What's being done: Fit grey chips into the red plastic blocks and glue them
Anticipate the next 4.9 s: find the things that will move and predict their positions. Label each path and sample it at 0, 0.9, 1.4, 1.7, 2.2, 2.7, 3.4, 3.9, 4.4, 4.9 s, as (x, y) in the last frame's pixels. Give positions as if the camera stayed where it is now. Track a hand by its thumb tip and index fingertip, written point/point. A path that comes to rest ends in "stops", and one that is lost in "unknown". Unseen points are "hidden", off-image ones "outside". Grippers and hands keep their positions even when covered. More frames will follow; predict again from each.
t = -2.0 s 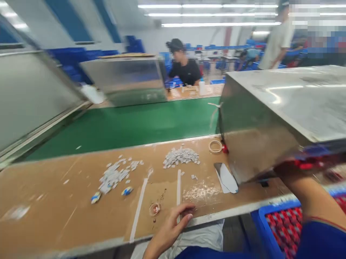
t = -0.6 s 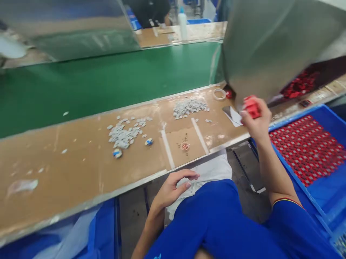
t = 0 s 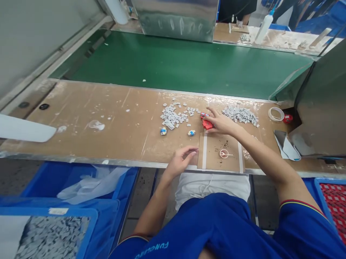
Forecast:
red plastic block: (208, 124) (213, 158) (214, 162) (214, 163) (216, 162) (215, 163) (214, 162) (214, 164) stops
thin glue stick: (228, 154) (228, 154) (229, 151) (229, 151) (222, 159) (221, 159) (229, 154) stops
left hand: (195, 152)/(198, 149) (217, 162)/(216, 154) (219, 167)/(216, 157) (217, 167)/(216, 157) (218, 165)/(218, 158) (218, 165)/(218, 158) (216, 165)/(216, 156) (217, 168)/(217, 154) (216, 169)/(217, 161) (217, 169)/(218, 160)
right hand: (204, 132)/(203, 120) (231, 157)/(230, 149) (229, 150)/(228, 152) (232, 151)/(234, 152) (225, 162)/(226, 161) (225, 160)/(225, 160) (245, 133)/(241, 132) (240, 127)/(239, 129) (221, 165)/(220, 165) (220, 164)/(220, 166)

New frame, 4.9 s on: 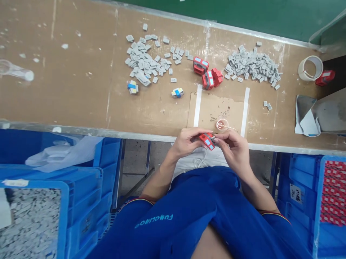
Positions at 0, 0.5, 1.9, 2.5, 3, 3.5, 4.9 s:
red plastic block: (207, 141) (206, 145) (209, 139) (206, 142) (206, 140) (207, 141) (321, 164)
left hand: (210, 145)/(212, 134) (208, 145)/(213, 140) (212, 149)/(217, 133) (208, 149)/(214, 138) (208, 149)/(213, 137) (209, 153)/(214, 137) unknown
right hand: (214, 139)/(214, 142) (217, 145)/(213, 154) (216, 143)/(213, 142) (213, 146)/(208, 146) (212, 143)/(209, 148) (211, 146)/(208, 148) (320, 168)/(319, 175)

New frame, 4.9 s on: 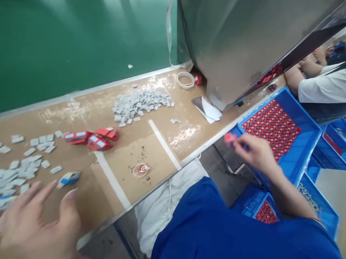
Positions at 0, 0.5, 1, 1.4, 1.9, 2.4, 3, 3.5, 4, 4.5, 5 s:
red plastic block: (98, 142) (98, 142) (101, 141) (104, 181) (132, 190) (135, 190) (136, 190) (134, 190) (125, 195) (124, 198) (130, 201)
thin glue stick: (144, 170) (144, 170) (144, 170) (144, 170) (140, 169) (148, 165) (133, 188) (142, 172) (145, 172) stops
small grey chip: hidden hidden hidden hidden hidden hidden hidden hidden hidden (140, 116) (120, 207)

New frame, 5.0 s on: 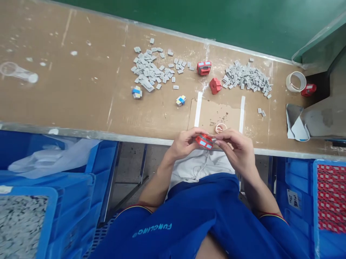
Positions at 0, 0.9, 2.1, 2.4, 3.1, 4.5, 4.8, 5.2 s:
red plastic block: (204, 142) (204, 144) (206, 147) (205, 148) (204, 151) (202, 149) (206, 142) (205, 143)
small grey chip: (214, 140) (210, 142) (213, 149) hidden hidden hidden hidden hidden
left hand: (204, 143)/(209, 135) (205, 145)/(210, 141) (209, 153)/(214, 143) (208, 156)/(214, 146) (207, 157)/(214, 147) (205, 154)/(212, 145) (207, 153)/(212, 137) (207, 153)/(212, 140)
right hand: (216, 142)/(214, 143) (213, 145)/(207, 148) (214, 149)/(209, 149) (212, 151)/(209, 153) (211, 153)/(208, 153) (210, 152)/(207, 155) (214, 147)/(210, 149) (211, 147)/(211, 155)

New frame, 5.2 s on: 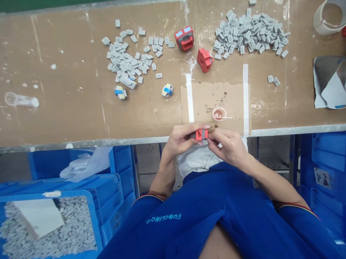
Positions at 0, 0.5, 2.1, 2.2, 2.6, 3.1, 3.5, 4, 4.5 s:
red plastic block: (205, 60) (205, 60) (200, 62) (194, 71) (187, 122) (197, 125) (200, 126) stops
thin glue stick: (225, 117) (225, 117) (225, 117) (225, 117) (225, 117) (223, 111) (228, 111) (214, 123) (209, 124)
left hand: (206, 145)/(209, 130) (204, 143)/(207, 126) (204, 72)/(206, 63) (206, 75)/(197, 72) (179, 128)/(192, 110) (204, 133)/(203, 119) (206, 133)/(204, 119) (209, 132)/(207, 120) (208, 132)/(206, 122)

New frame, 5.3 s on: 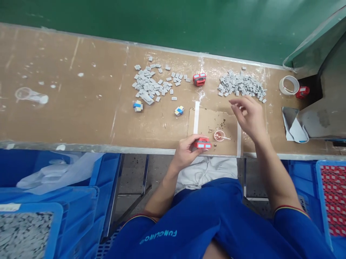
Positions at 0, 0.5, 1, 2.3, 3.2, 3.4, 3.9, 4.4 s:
red plastic block: (204, 145) (203, 145) (205, 151) (206, 154) (206, 149) stops
small grey chip: hidden (224, 95) (220, 150) (212, 152) hidden hidden hidden hidden
left hand: (208, 149)/(207, 140) (209, 150)/(207, 141) (208, 158)/(210, 141) (210, 161)/(212, 148) (206, 154)/(213, 145) (208, 156)/(213, 144) (207, 154)/(213, 143) (207, 154)/(214, 141)
right hand: (232, 107)/(227, 106) (225, 98)/(222, 99) (221, 152)/(218, 149) (214, 153)/(210, 153) (212, 152)/(208, 154) (213, 153)/(208, 153) (211, 151)/(210, 157) (212, 153)/(208, 152)

